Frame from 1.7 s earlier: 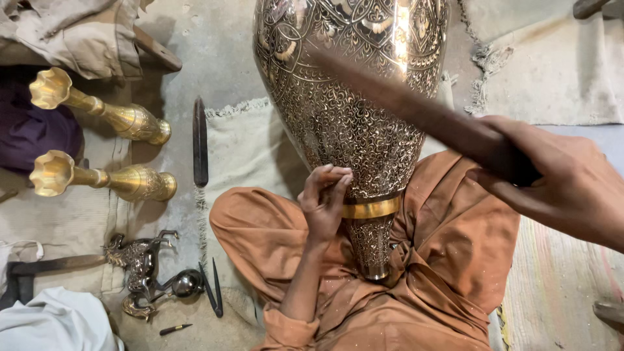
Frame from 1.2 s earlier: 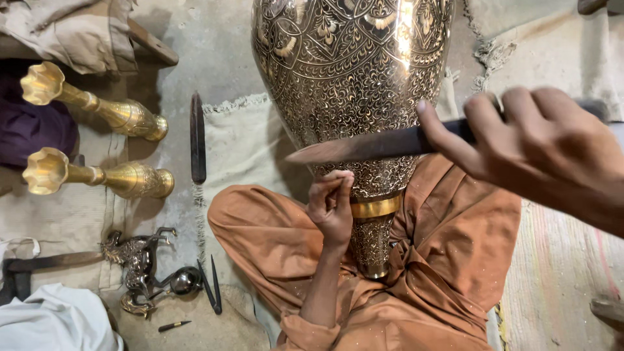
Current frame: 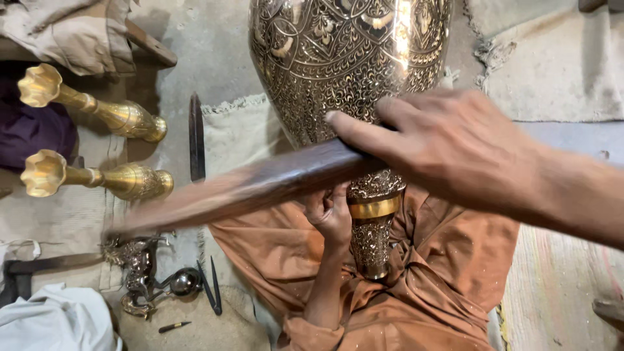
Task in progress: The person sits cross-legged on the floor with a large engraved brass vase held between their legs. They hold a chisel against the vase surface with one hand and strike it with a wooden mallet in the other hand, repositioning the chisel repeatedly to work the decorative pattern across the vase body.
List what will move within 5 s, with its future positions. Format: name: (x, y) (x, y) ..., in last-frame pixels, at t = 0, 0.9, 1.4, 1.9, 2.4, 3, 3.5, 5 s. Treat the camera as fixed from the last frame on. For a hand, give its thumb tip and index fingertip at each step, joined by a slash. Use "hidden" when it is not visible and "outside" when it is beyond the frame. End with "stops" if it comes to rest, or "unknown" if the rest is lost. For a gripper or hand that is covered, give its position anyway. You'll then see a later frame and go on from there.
dark wooden mallet stick: (302, 171) (322, 153) (322, 155) (318, 141) (291, 148) (277, 151) (376, 157) (432, 127)
left hand: (342, 182)/(333, 178) (346, 184)/(338, 186) (346, 182)/(340, 184) (349, 182)/(340, 184) (347, 184)/(341, 184) (347, 183)/(340, 182) (346, 183)/(340, 179) (357, 173)/(347, 172)
right hand: (394, 140)/(337, 115) (403, 134)/(363, 110) (402, 134)/(359, 112) (415, 133)/(378, 108) (404, 143)/(373, 91) (398, 136)/(368, 89) (409, 136)/(348, 124) (494, 109)/(448, 88)

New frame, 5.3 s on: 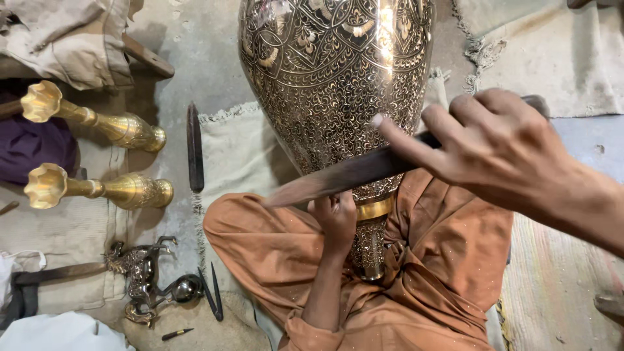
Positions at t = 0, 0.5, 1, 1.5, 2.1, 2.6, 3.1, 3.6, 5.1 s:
dark wooden mallet stick: (390, 161) (417, 125) (324, 165) (308, 174) (344, 156) (379, 145) (385, 134) (406, 108) (291, 184)
left hand: (345, 180)/(341, 176) (352, 174)/(346, 168) (346, 173)/(340, 169) (347, 174)/(348, 171) (350, 172)/(337, 166) (350, 170)/(344, 161) (348, 170)/(344, 168) (351, 160)/(345, 166) (344, 172)/(332, 171)
right hand: (433, 135)/(382, 125) (483, 116)/(444, 90) (416, 128)/(372, 102) (409, 136)/(366, 103) (428, 133)/(368, 112) (423, 117)/(367, 109) (461, 112)/(412, 97) (451, 90)/(409, 73) (375, 139)/(314, 105)

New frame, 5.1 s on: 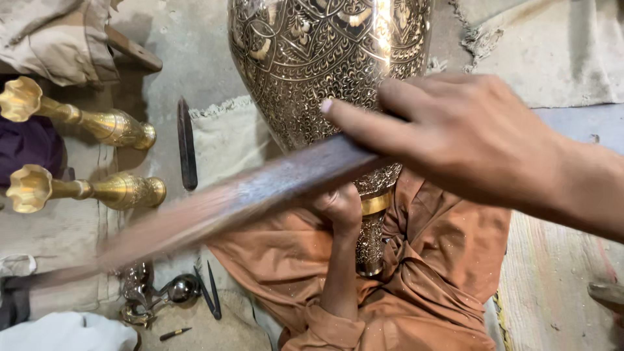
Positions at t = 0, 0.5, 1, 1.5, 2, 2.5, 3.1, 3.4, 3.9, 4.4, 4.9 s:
dark wooden mallet stick: (288, 182) (357, 143) (263, 208) (377, 148) (417, 102) (359, 173) (470, 122) (484, 148) (492, 146) (453, 107) (397, 122)
small engraving chisel: hidden hidden hidden hidden (334, 167) (302, 180) (268, 194) (260, 225) (301, 178) (329, 158) (327, 164)
left hand: (341, 166)/(328, 166) (339, 162)/(331, 162) (338, 164)/(333, 160) (341, 165)/(333, 157) (345, 164)/(340, 162) (347, 173)/(334, 165) (287, 188)/(279, 192) (274, 220)/(268, 216) (319, 178)/(310, 163) (346, 149)/(340, 147) (339, 159)/(332, 156)
right hand: (373, 133)/(309, 100) (401, 106)/(331, 112) (398, 134)/(352, 99) (413, 124)/(352, 117) (468, 79)/(435, 55) (379, 138)/(343, 120) (497, 169)/(514, 132) (464, 206)/(477, 204) (480, 210)/(485, 176) (499, 173)/(506, 110) (440, 116)/(373, 115)

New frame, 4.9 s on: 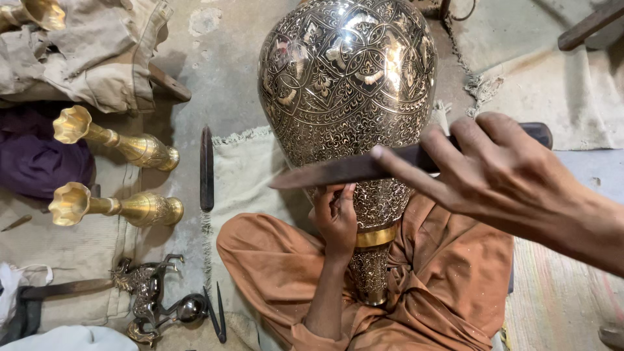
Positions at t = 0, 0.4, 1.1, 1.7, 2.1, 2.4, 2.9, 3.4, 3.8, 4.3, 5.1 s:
dark wooden mallet stick: (405, 159) (297, 148) (350, 158) (426, 132) (410, 150) (405, 150) (425, 95) (406, 157) (429, 132) (428, 119) (422, 161)
small engraving chisel: (337, 193) (338, 189) (338, 190) (350, 173) (345, 186) (346, 181) (348, 173) (343, 186) (333, 181) (336, 177) (331, 184)
left hand: (349, 189)/(343, 185) (350, 185)/(341, 181) (351, 185)/(345, 185) (363, 177)/(358, 169) (363, 177)/(360, 166) (363, 176)/(360, 167) (362, 180)/(356, 166) (361, 179)/(363, 171) (348, 180)/(341, 179) (353, 179)/(346, 172) (351, 178)/(350, 167)
right hand: (444, 155)/(383, 152) (428, 152)/(382, 124) (437, 147)/(372, 145) (478, 128)/(445, 112) (473, 139)/(452, 116) (484, 143)/(450, 128) (460, 161)/(435, 135) (461, 156)/(436, 127) (496, 156)/(480, 122) (491, 128)/(481, 92) (480, 159)/(451, 135)

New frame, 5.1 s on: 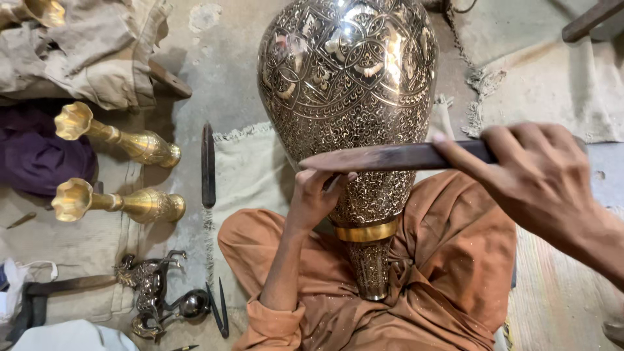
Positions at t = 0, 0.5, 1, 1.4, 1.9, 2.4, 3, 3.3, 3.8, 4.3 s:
dark wooden mallet stick: (424, 156) (440, 159) (517, 145) (429, 147) (425, 150) (450, 142) (473, 148) (494, 153) (581, 134) (483, 135)
small engraving chisel: (332, 180) (377, 153) (374, 153) (367, 162) (370, 161) (383, 147) (389, 148) stops
left hand: (353, 174)/(351, 163) (373, 170)/(383, 142) (370, 168)/(380, 141) (367, 167)/(375, 153) (362, 168)/(380, 148) (378, 165)/(394, 140) (380, 163)/(394, 136) (379, 165)/(394, 141) stops
right hand: (483, 153)/(453, 129) (477, 191)/(477, 152) (481, 155)/(488, 135) (479, 155)/(484, 143) (468, 173)/(484, 135) (476, 185)/(482, 143) (478, 169)/(498, 143) (481, 168)/(510, 138) (504, 156)/(548, 135) (493, 164)/(544, 131)

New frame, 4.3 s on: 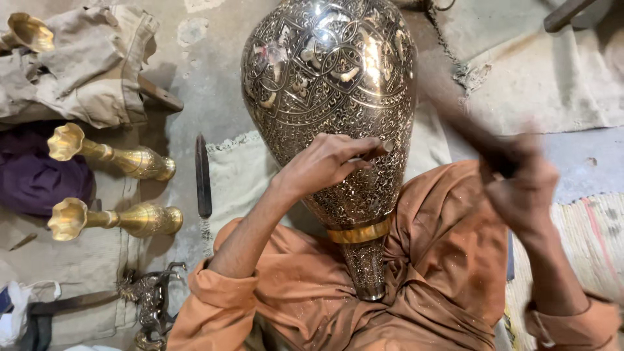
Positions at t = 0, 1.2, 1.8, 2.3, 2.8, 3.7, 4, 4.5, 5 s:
dark wooden mallet stick: (470, 129) (537, 153) (439, 160) (428, 145) (489, 102) (434, 146) (421, 147) (414, 161) (432, 131)
small engraving chisel: (378, 150) (384, 152) (383, 152) (380, 137) (381, 137) (352, 176) stops
left hand: (367, 165)/(384, 144) (371, 163)/(393, 146) (367, 157)/(394, 143) (375, 155)/(385, 125) (370, 154)/(388, 131) (369, 173)/(363, 169) (367, 172)/(361, 171) stops
right hand: (483, 157)/(529, 121) (474, 172)/(523, 148) (459, 185)/(482, 156) (461, 188)/(465, 145) (464, 164)/(488, 120) (480, 176)/(472, 143) (479, 166)/(461, 137) (477, 159)/(463, 136) (469, 153)/(474, 119)

